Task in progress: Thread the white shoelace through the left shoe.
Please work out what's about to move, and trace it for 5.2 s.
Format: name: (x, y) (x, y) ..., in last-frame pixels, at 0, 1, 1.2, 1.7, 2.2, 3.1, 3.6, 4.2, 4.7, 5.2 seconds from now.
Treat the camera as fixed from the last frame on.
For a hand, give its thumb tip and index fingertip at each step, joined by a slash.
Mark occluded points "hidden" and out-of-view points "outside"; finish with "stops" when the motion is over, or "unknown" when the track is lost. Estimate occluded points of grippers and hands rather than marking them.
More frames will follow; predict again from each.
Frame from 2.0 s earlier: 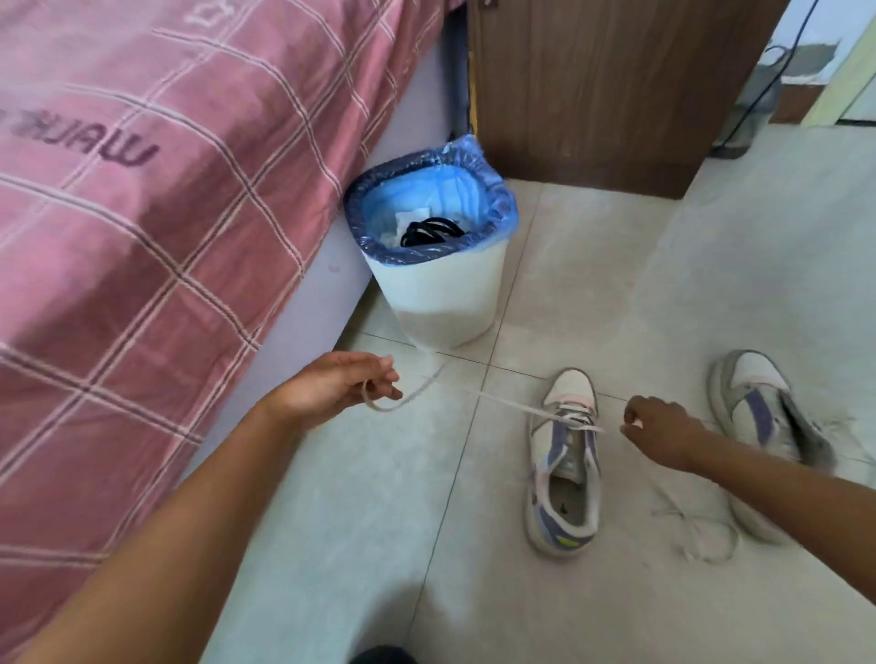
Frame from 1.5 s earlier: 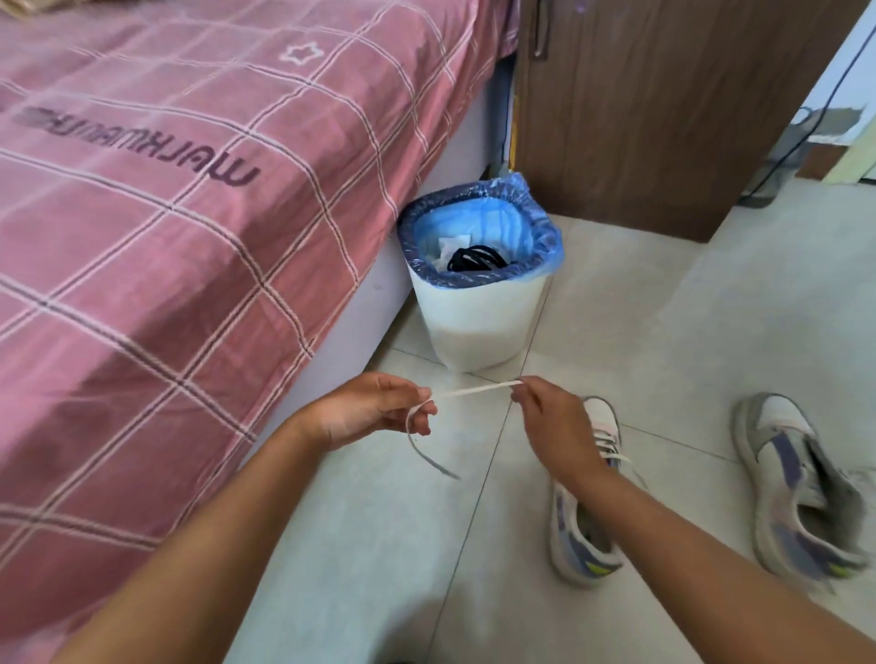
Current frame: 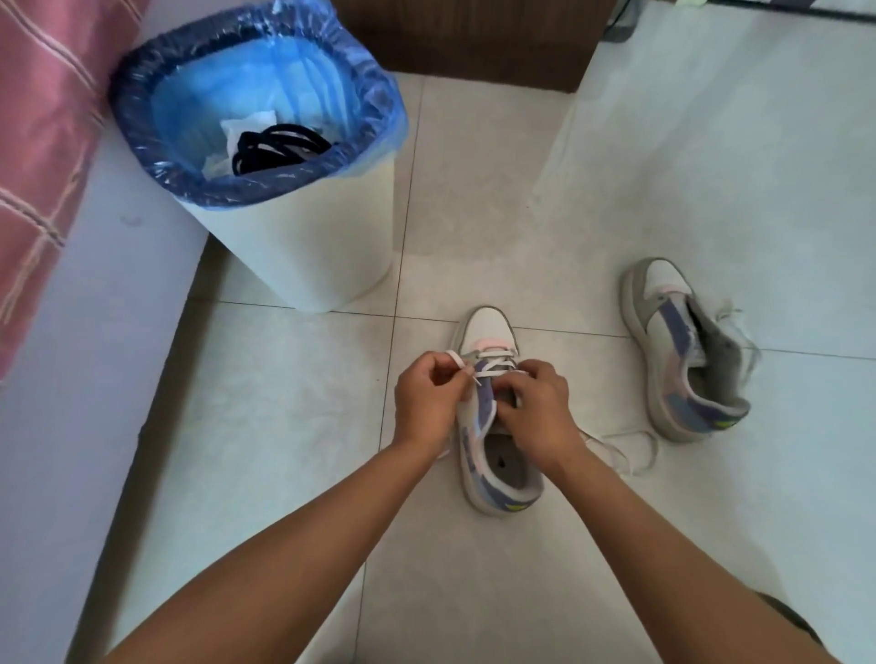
white and purple sneaker: (490, 411) (493, 407) (496, 409) (501, 400) (497, 399) (496, 409) (484, 416) (415, 418) (396, 419) (436, 444)
white shoelace: (486, 366) (480, 375) (483, 376) (520, 400) (498, 361) (506, 380) (487, 381) (425, 366) (404, 367) (425, 391)
left hand: (470, 369)/(465, 370) (509, 432)/(467, 375) (500, 429)/(460, 391) (488, 409)/(446, 369) (496, 421)/(455, 387) (482, 418)/(442, 396) (467, 429)/(431, 424) (398, 435)/(392, 465) (379, 438)/(376, 469) (446, 454)/(427, 493)
right hand: (497, 396)/(487, 388) (507, 384)/(501, 374) (509, 440)/(506, 415) (801, 594)/(783, 579) (513, 405)/(513, 377) (541, 393)/(536, 378) (562, 359)/(551, 360) (665, 270)/(648, 271) (703, 272)/(707, 267) (637, 290)/(626, 310)

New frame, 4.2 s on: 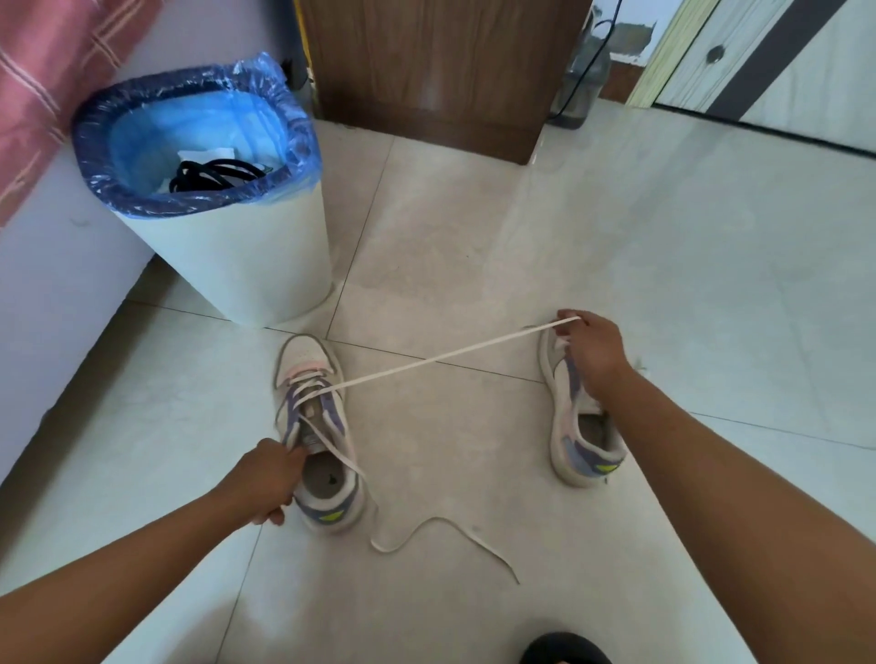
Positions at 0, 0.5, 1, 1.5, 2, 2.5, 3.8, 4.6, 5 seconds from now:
white and purple sneaker: (316, 431) (298, 430) (326, 455) (323, 458) (325, 455) (326, 457) (324, 459) (380, 432) (386, 436)
white shoelace: (342, 386) (321, 385) (341, 411) (330, 415) (320, 416) (324, 419) (326, 422) (378, 393) (405, 398)
left hand: (300, 447)/(288, 475) (280, 447)/(270, 477) (335, 467)/(313, 504) (300, 422)/(303, 430) (308, 426)/(314, 438) (307, 422)/(312, 435) (316, 428)/(313, 437) (232, 530)/(224, 541) (373, 389)/(381, 368)
right hand: (564, 321)/(554, 321) (598, 326)/(597, 321) (540, 336)/(533, 354) (362, 384)/(362, 388) (339, 393)/(338, 388) (337, 392)/(336, 387) (326, 419)/(327, 387) (394, 418)/(419, 409) (396, 423)/(418, 412)

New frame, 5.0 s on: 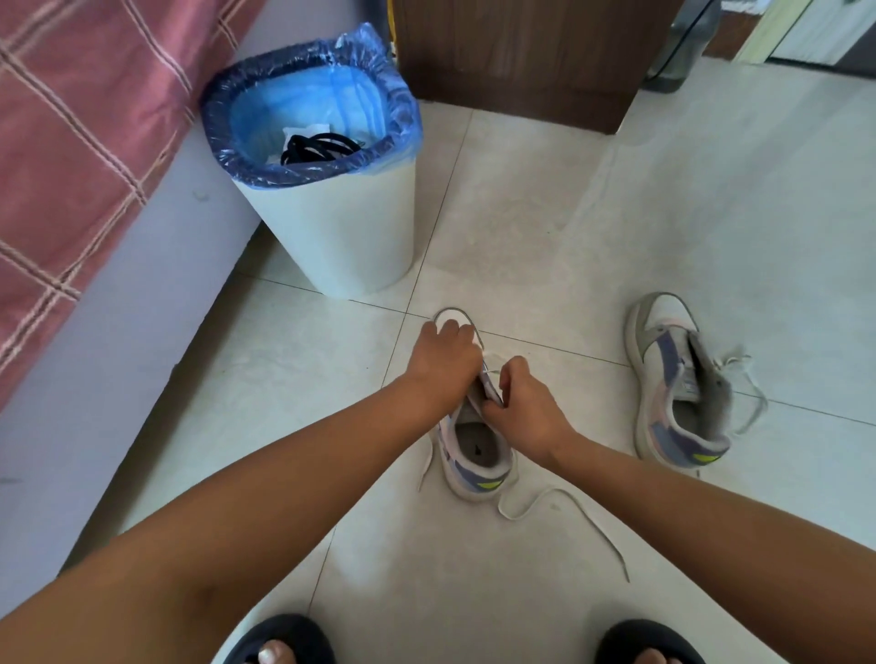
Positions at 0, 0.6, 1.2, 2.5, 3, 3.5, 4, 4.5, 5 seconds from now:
white shoelace: (487, 372) (480, 382) (482, 383) (485, 375) (483, 367) (481, 355) (488, 362) (475, 363) (476, 361)
left hand: (457, 362)/(463, 342) (359, 531)/(351, 531) (384, 530)/(374, 522) (469, 369)/(463, 388) (452, 344)/(451, 369) (381, 396)/(382, 414) (306, 473)/(297, 482) (443, 368)/(441, 365) (450, 373)/(446, 359)
right hand: (480, 396)/(503, 387) (496, 392)/(516, 386) (488, 404)/(502, 394) (506, 388)/(513, 396) (517, 370)/(514, 346) (512, 327)/(501, 336) (502, 323)/(500, 327) (483, 396)/(478, 394) (473, 394)/(472, 387)

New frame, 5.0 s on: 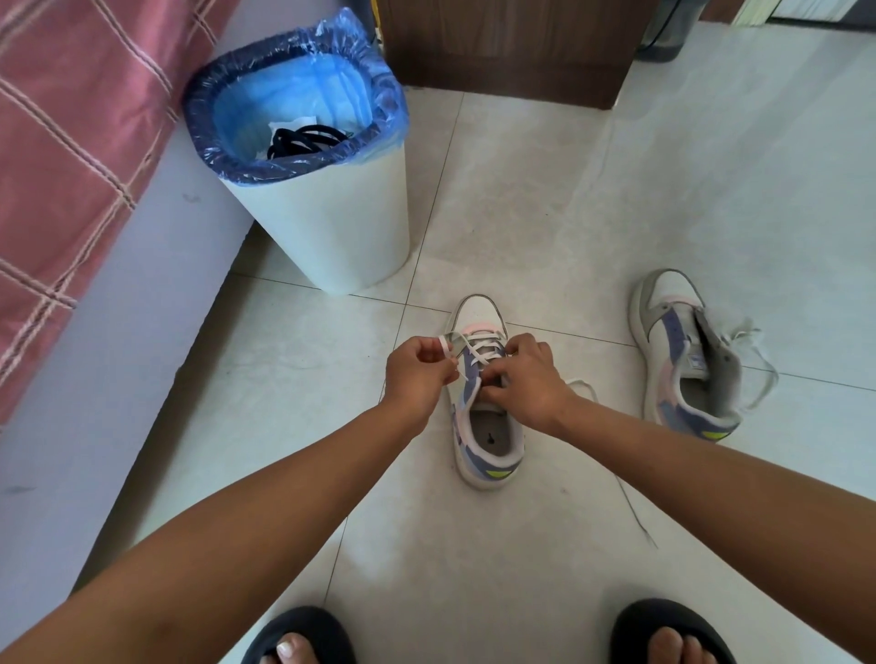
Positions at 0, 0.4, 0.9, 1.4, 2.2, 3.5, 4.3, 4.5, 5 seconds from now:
white and purple sneaker: (482, 393) (483, 393) (483, 393) (484, 393) (481, 388) (481, 388) (430, 380) (398, 384) (381, 387)
white shoelace: (478, 349) (478, 350) (479, 351) (479, 350) (488, 364) (489, 362) (445, 350) (414, 353) (393, 354)
left hand: (452, 363)/(447, 349) (467, 362)/(457, 353) (475, 369)/(457, 344) (486, 365)/(467, 351) (442, 424)/(450, 411) (452, 413)/(451, 416) (399, 411)/(403, 417) (366, 417)/(370, 423) (356, 432)/(356, 435)
right hand: (476, 382)/(475, 375) (476, 382)/(475, 375) (476, 380)/(475, 371) (483, 375)/(479, 373) (608, 562)/(597, 524) (524, 369)/(520, 353) (623, 311)/(605, 306) (644, 302)/(630, 300) (604, 320)/(589, 338)

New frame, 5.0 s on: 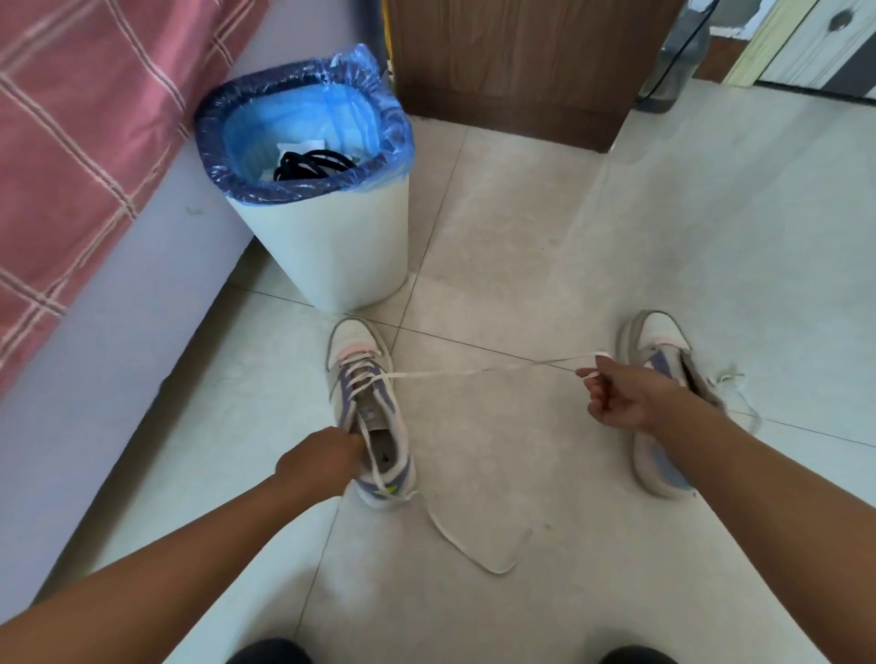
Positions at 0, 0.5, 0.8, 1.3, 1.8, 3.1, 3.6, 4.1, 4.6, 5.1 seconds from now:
white and purple sneaker: (370, 411) (379, 415) (379, 416) (378, 416) (384, 414) (448, 423) (448, 425) (443, 429) stops
white shoelace: (383, 376) (384, 379) (383, 377) (384, 375) (392, 380) (452, 394) (456, 393) (452, 403) stops
left hand: (340, 455)/(340, 458) (365, 387)/(362, 395) (373, 396)/(376, 403) (379, 401)/(383, 405) (388, 393)/(389, 399) (441, 403)/(434, 391) (456, 405)/(441, 399) (450, 438)/(437, 434) (447, 440)/(431, 464) (450, 439)/(436, 459)
right hand: (594, 356)/(578, 373) (429, 381)/(437, 368) (396, 378)/(408, 364) (396, 376)/(399, 360) (398, 392)/(401, 384) (459, 417)/(480, 393) (477, 383)/(481, 389) (468, 400)/(465, 407) (476, 408)/(479, 427) (480, 409)/(484, 405)

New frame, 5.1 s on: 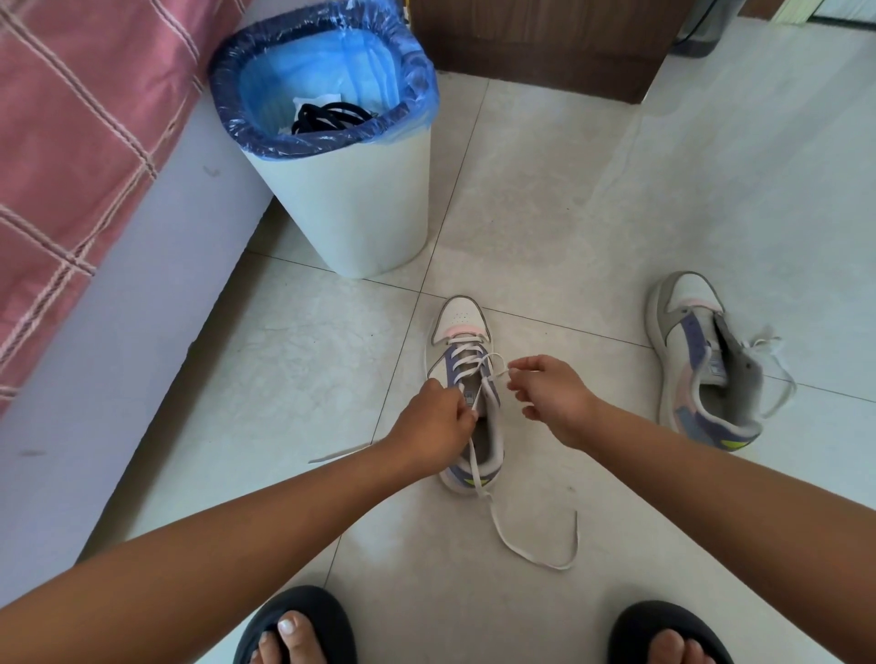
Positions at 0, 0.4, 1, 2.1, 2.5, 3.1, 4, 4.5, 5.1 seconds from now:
white shoelace: (476, 368) (477, 370) (470, 381) (475, 371) (478, 375) (476, 375) (454, 342) (466, 343) (464, 366)
left hand: (474, 401)/(460, 420) (480, 443)/(457, 459) (444, 389)/(430, 401) (467, 349)/(445, 364) (472, 379)/(464, 394) (431, 350)/(428, 370) (392, 338)/(382, 361) (290, 427)/(293, 443) (435, 368)/(442, 369)
right hand: (504, 372)/(508, 369) (488, 396)/(510, 397) (482, 404)/(491, 409) (493, 370)/(499, 375) (485, 377)/(505, 387) (554, 376)/(554, 384) (464, 328)/(474, 352) (493, 322)/(491, 343) (476, 400)/(474, 397)

